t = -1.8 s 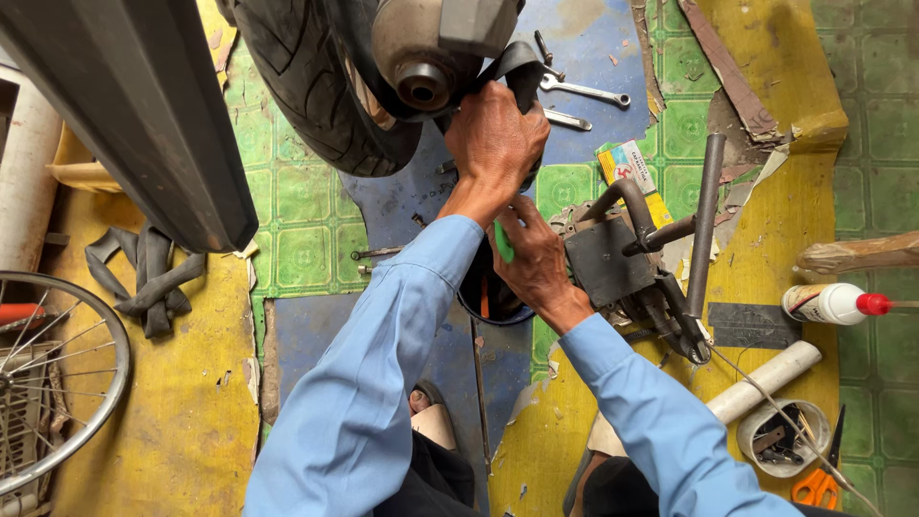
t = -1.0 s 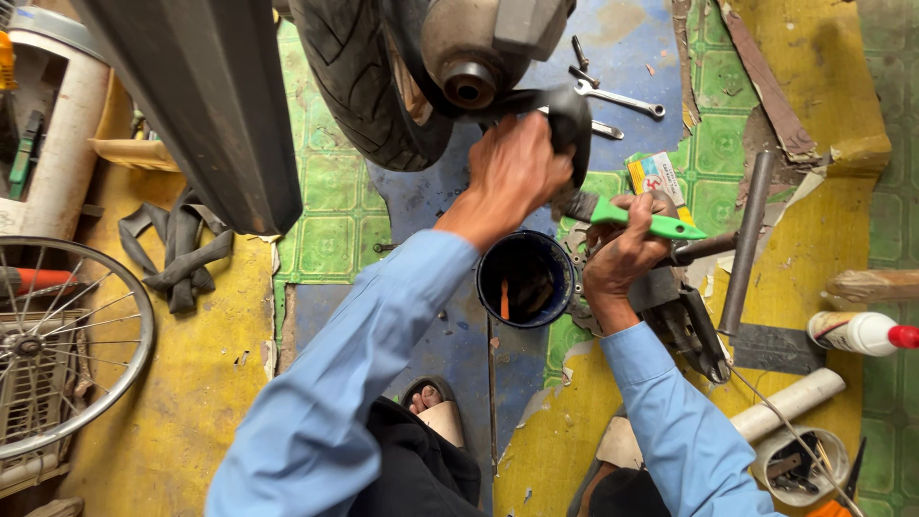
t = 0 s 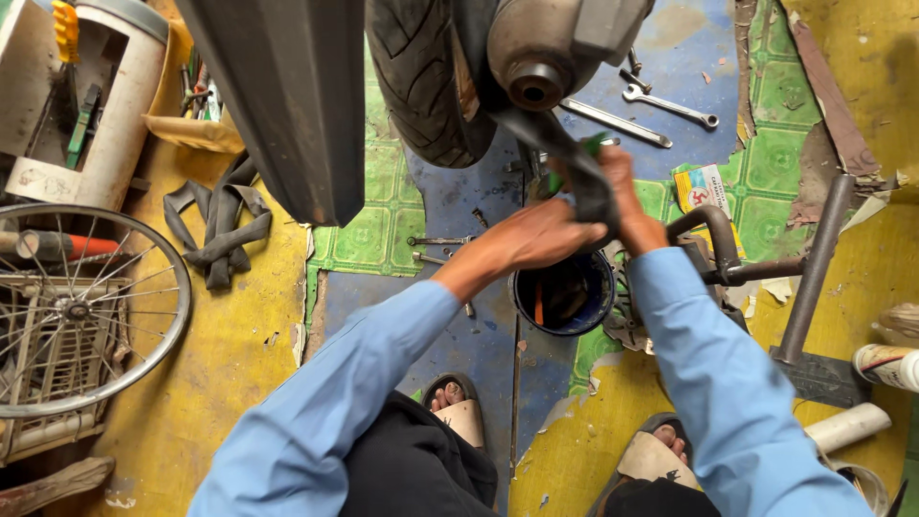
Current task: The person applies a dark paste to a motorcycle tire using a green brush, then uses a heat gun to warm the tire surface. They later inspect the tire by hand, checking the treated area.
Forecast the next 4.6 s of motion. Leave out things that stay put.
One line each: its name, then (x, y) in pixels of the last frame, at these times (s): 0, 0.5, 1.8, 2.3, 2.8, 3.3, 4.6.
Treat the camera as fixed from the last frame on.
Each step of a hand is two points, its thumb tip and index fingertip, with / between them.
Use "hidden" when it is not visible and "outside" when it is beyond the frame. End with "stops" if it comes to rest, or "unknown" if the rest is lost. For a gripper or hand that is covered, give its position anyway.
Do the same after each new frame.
black rubber inner tube: (582, 175) (605, 173) (618, 189) (561, 182) (555, 171) (548, 163) (532, 166)
green-handled brush: (577, 155) (593, 150) (673, 158) (624, 214) (552, 279) (627, 211) (601, 149)
left hand: (596, 233)/(561, 246) (626, 221)/(607, 226) (613, 183)/(599, 216) (548, 167)/(554, 191) (558, 169)/(552, 182) (549, 150)/(535, 192) (525, 152)/(537, 156)
right hand: (569, 150)/(563, 157) (566, 181)/(573, 184) (642, 148)/(641, 160) (612, 201)/(612, 205) (552, 281)/(554, 275) (609, 193)/(609, 191) (605, 128)/(601, 137)

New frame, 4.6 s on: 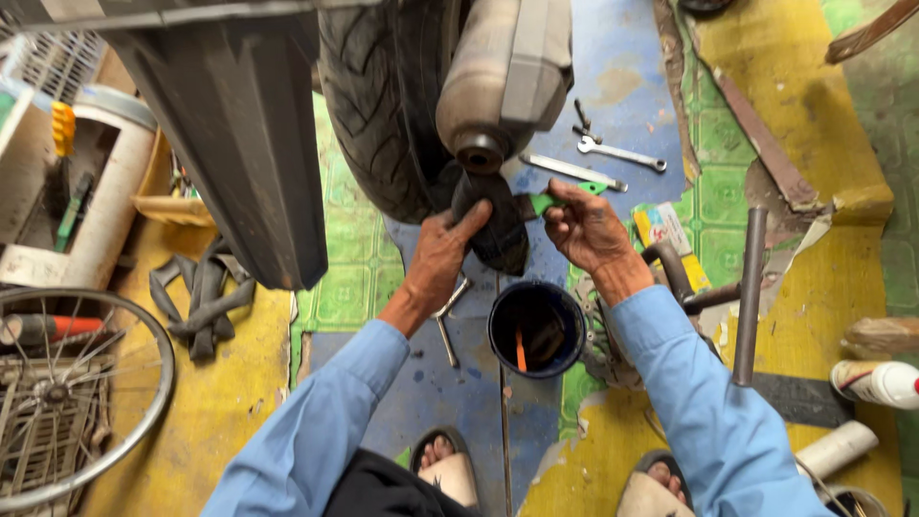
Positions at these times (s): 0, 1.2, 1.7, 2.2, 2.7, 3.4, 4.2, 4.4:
black rubber inner tube: (494, 218) (457, 229) (457, 224) (509, 226) (520, 211) (517, 211) (496, 222) (526, 208)
green-handled brush: (557, 198) (515, 250) (499, 242) (570, 221) (579, 254) (611, 235) (553, 218) (596, 228)
left hand: (484, 207)/(498, 209) (467, 222)/(470, 224) (471, 239)/(470, 245) (496, 221)/(510, 236) (513, 190)/(526, 212) (511, 197)/(518, 215) (479, 200)/(498, 216) (499, 171)/(527, 180)
right hand: (558, 179)/(556, 188) (500, 252)/(505, 246) (487, 247)/(485, 236) (557, 212)/(555, 214) (558, 242)/(561, 246) (602, 213)/(603, 229) (544, 210)/(550, 218) (588, 214)/(591, 223)

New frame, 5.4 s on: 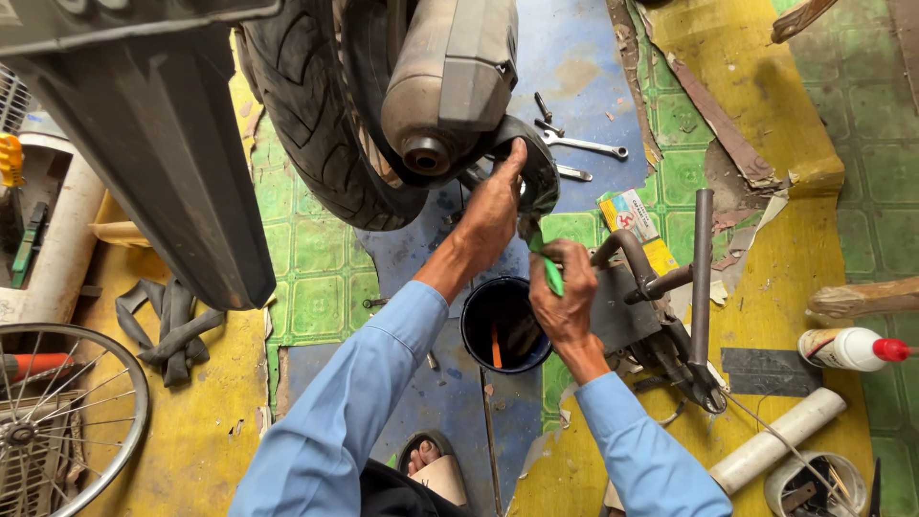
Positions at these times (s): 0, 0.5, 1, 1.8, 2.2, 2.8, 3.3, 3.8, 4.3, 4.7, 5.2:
black rubber inner tube: (534, 161) (541, 160) (548, 157) (511, 175) (501, 186) (487, 220) (479, 225) (476, 224) (478, 226) (479, 221) (487, 245)
green-handled brush: (546, 261) (520, 244) (536, 233) (566, 236) (571, 238) (500, 307) (500, 307) (500, 307) hidden hidden hidden
dark blue paint can: (507, 325) (507, 325) (507, 325) (507, 325) (507, 325) (507, 325) (507, 325) (504, 327) (506, 326) (508, 354) (670, 428)
left hand: (520, 141)/(551, 148) (518, 146)/(532, 156) (520, 149)/(530, 152) (495, 164)/(495, 163) (478, 164)/(488, 166) (456, 188)/(479, 196) (445, 195)/(465, 189) (441, 198)/(464, 196) (455, 202)/(473, 201) (458, 201)/(473, 200) (464, 221)/(474, 229)
right hand: (536, 254)/(548, 251) (514, 248)/(521, 231) (529, 240)/(533, 223) (569, 223)/(562, 217) (567, 226)/(565, 224) (521, 305)/(544, 268) (514, 301)/(533, 267) (495, 316)/(502, 299) (527, 299)/(531, 271) (528, 315)/(525, 296) (689, 401)/(697, 375)

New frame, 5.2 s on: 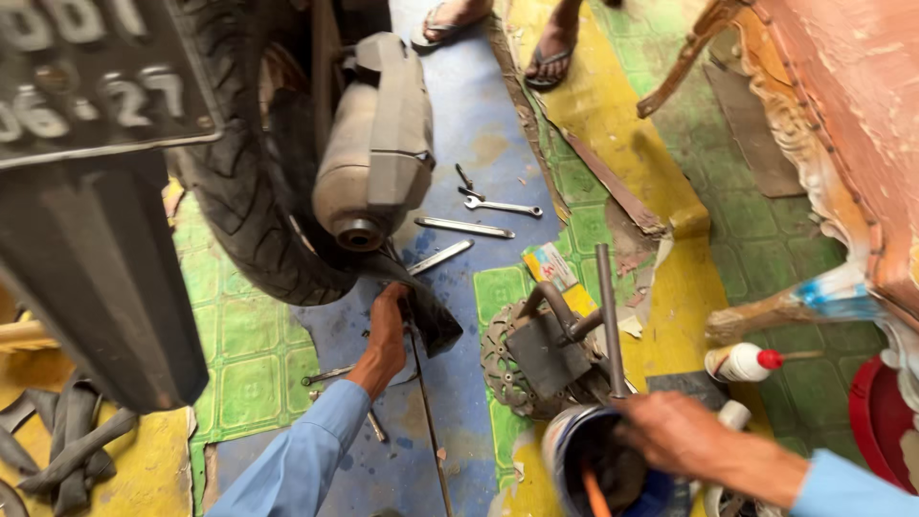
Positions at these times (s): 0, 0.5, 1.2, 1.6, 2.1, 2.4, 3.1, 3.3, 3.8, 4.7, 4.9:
black rubber inner tube: (425, 307) (425, 271) (404, 296) (342, 288) (351, 184) (436, 154) stops
green-handled brush: hidden (718, 274) (708, 290) (718, 285) stops
dark blue paint can: (610, 462) (687, 275) (685, 266) (693, 261) stops
thin metal strip: hidden hidden (641, 398) (641, 398) (641, 398) (641, 398) (641, 398) (641, 398) (632, 387) (619, 371) (620, 369)
left hand: (401, 286)/(411, 293) (440, 279)/(441, 265) (411, 314)/(414, 309) (300, 274)/(318, 249) (334, 188)/(349, 182) (348, 103)/(329, 165) (448, 241)/(417, 221) (489, 290)/(466, 262) (495, 327)/(479, 298) (508, 334)/(490, 319) (536, 320)/(519, 314)
right hand: (626, 433)/(629, 407) (715, 265)/(747, 264) (702, 254)/(718, 282) (684, 199)/(699, 194) (401, 315)/(411, 232) (455, 209)/(463, 178) (611, 207)/(614, 183) (633, 307)/(641, 294) (586, 385)/(593, 365) (615, 392)/(630, 393) (616, 393)/(628, 392)

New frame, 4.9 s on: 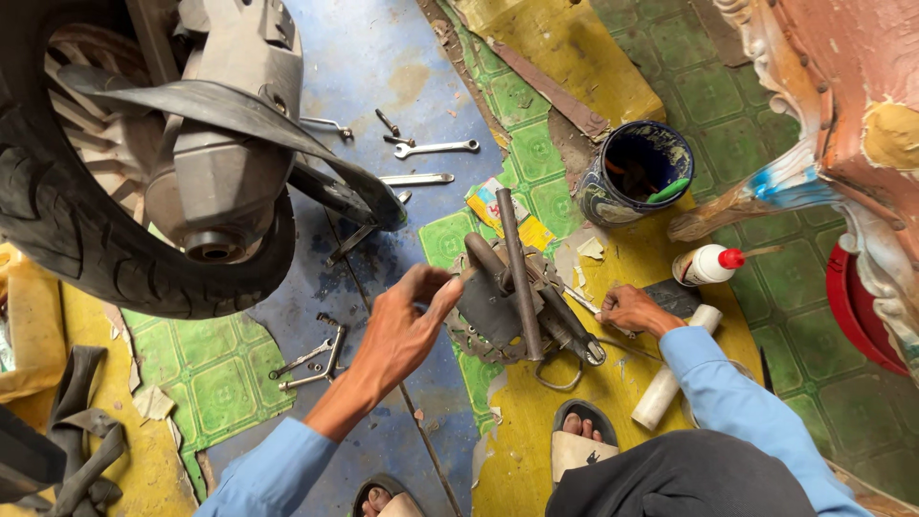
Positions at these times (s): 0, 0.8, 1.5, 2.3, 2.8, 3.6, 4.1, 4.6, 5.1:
yellow and white flattened carton: (503, 210) (503, 210) (503, 210) (506, 211) (518, 196) (509, 320) (502, 320) (496, 312) (499, 304)
thin metal strip: (580, 299) (602, 295) (615, 269) stops
left hand: (457, 284)/(447, 276) (509, 265)/(493, 260) (525, 262)/(505, 252) (522, 271)/(502, 259) (529, 267)/(506, 253) (471, 295)/(467, 298) (488, 318)/(459, 307) (471, 309)/(447, 300) (491, 319)/(454, 290)
right hand: (588, 317)/(601, 314) (639, 334)/(649, 323) (636, 293)/(642, 282) (534, 237)/(547, 227) (543, 205)/(549, 206) (532, 353)/(535, 357) (573, 332)/(584, 305) (575, 321)/(582, 301) (632, 348)/(638, 333)

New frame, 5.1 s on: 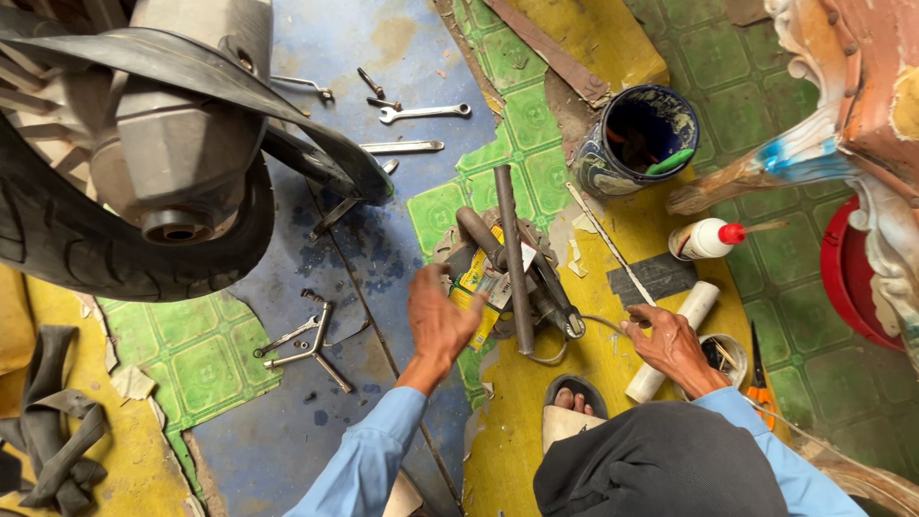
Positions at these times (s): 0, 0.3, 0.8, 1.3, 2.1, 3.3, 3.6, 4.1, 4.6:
yellow and white flattened carton: (491, 280) (493, 278) (504, 279) (494, 273) (458, 288) stops
white plastic pipe: (673, 340) (673, 340) (673, 340) (673, 340) (673, 340) (673, 341) (673, 338) (676, 331) (655, 312)
left hand: (483, 296)/(444, 266) (495, 322)/(461, 270) (484, 335)/(463, 260) (481, 318)/(453, 250) (504, 318)/(462, 260) (565, 244)/(539, 204) (624, 256)/(617, 186) (622, 267)/(601, 213) (622, 266)/(595, 227)
right hand: (625, 322)/(631, 307) (577, 293)/(580, 269) (538, 262)/(540, 241) (539, 248)/(543, 228) (554, 269)/(560, 242) (652, 314)/(693, 314) (663, 318)/(709, 311) (659, 324)/(701, 306) (641, 300)/(667, 269)

